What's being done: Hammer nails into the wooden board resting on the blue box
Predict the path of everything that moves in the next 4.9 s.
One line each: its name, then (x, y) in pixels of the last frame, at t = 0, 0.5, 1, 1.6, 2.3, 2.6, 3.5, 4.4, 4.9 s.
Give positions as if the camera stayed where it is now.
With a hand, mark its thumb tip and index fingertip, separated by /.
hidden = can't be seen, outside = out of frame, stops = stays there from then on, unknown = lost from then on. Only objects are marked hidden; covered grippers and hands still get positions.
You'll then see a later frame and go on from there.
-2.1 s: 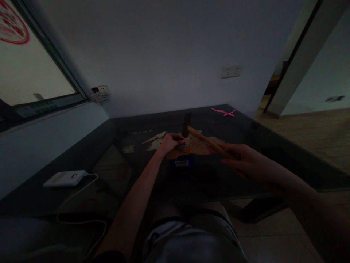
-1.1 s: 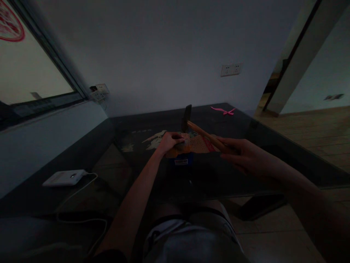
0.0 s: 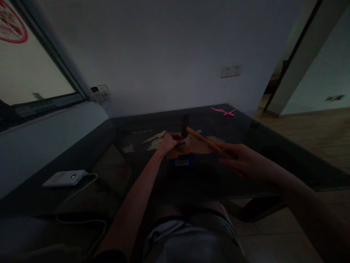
hammer with wooden handle: (204, 140) (203, 138) (203, 138) (230, 142) (232, 172) (234, 171) (233, 171) (214, 135) (209, 132)
left hand: (185, 141)/(184, 141) (185, 141)/(184, 141) (185, 141)/(184, 142) (175, 125)/(177, 125) (192, 179)/(192, 176) (193, 179)/(195, 178) (187, 138)/(185, 138) (187, 140)/(186, 139) (187, 141)/(187, 140)
right hand: (220, 162)/(208, 146) (219, 160)/(206, 144) (220, 161)/(208, 145) (246, 174)/(239, 157) (242, 203)/(236, 187) (243, 204)/(238, 187) (241, 198)/(235, 183) (224, 156)/(214, 140) (223, 154)/(210, 141)

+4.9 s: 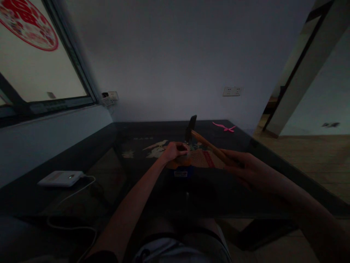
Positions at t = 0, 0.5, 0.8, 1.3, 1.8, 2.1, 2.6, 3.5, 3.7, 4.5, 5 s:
hammer with wooden handle: (210, 147) (209, 149) (209, 152) (210, 150) (209, 151) (209, 152) (210, 153) (206, 155) (208, 156) (201, 153) (195, 151)
left hand: (187, 153)/(187, 152) (187, 153)/(187, 152) (187, 153)/(187, 151) (187, 152)/(186, 152) (187, 152)/(186, 152) (187, 153)/(186, 152) (187, 152)/(186, 152) (187, 153)/(186, 151) (187, 154)/(187, 152) (178, 154)/(177, 153) (177, 153)/(176, 153)
right hand: (221, 170)/(210, 156) (221, 173)/(210, 155) (221, 174)/(210, 158) (222, 174)/(211, 156) (221, 176)/(211, 157) (221, 176)/(211, 158) (222, 178)/(212, 160) (220, 178)/(209, 162) (220, 179)/(211, 164) (211, 174)/(203, 159) (204, 168)/(195, 159)

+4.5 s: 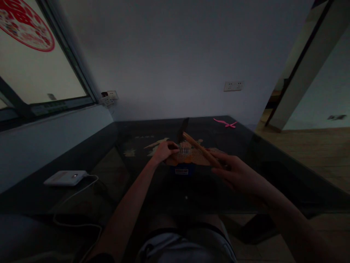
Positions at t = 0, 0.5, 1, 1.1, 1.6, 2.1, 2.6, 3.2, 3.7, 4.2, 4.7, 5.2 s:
hammer with wooden handle: (201, 149) (196, 148) (195, 151) (195, 146) (199, 142) (230, 156) (240, 174) (246, 175) (250, 177) (248, 199) (249, 206) (228, 178)
wooden board with red stripes: (196, 156) (196, 156) (196, 156) (196, 156) (196, 156) (196, 156) (196, 156) (196, 156) (196, 156) (202, 154) (207, 151) (223, 137)
small blue box: (182, 169) (182, 169) (182, 169) (182, 169) (182, 169) (182, 169) (182, 169) (182, 169) (182, 169) (189, 167) (195, 164) (213, 149)
right hand: (212, 170)/(204, 155) (205, 164)/(196, 156) (205, 164)/(195, 154) (205, 162)/(195, 152) (210, 161)/(201, 149) (239, 183)/(229, 168) (248, 212)/(245, 193) (249, 209)/(246, 191) (260, 207)/(251, 195) (241, 212)/(235, 199) (246, 207)/(239, 202) (221, 181)/(219, 175)

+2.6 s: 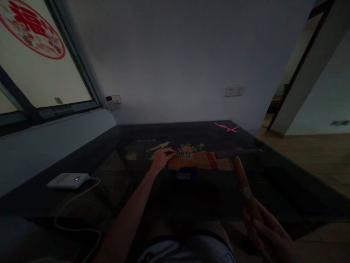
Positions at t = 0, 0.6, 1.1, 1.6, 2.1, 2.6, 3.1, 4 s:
hammer with wooden handle: (242, 179) (248, 181) (252, 183) (251, 205) (252, 212) (230, 183) (223, 170) (222, 161)
wooden board with red stripes: (198, 161) (198, 161) (198, 161) (204, 158) (209, 155) (225, 142) (228, 138) (226, 139)
small blue box: (184, 174) (184, 174) (184, 174) (190, 171) (196, 168) (214, 154) (219, 149) (217, 150)
left hand: (175, 154)/(175, 154) (175, 154)/(176, 154) (173, 155)/(172, 146) unknown
right hand: (251, 219)/(248, 198) (251, 215)/(249, 196) (263, 213)/(253, 201) (243, 219)/(237, 205) (248, 214)/(241, 208) (223, 186)/(221, 180) (216, 173)/(214, 168) (214, 164)/(213, 161)

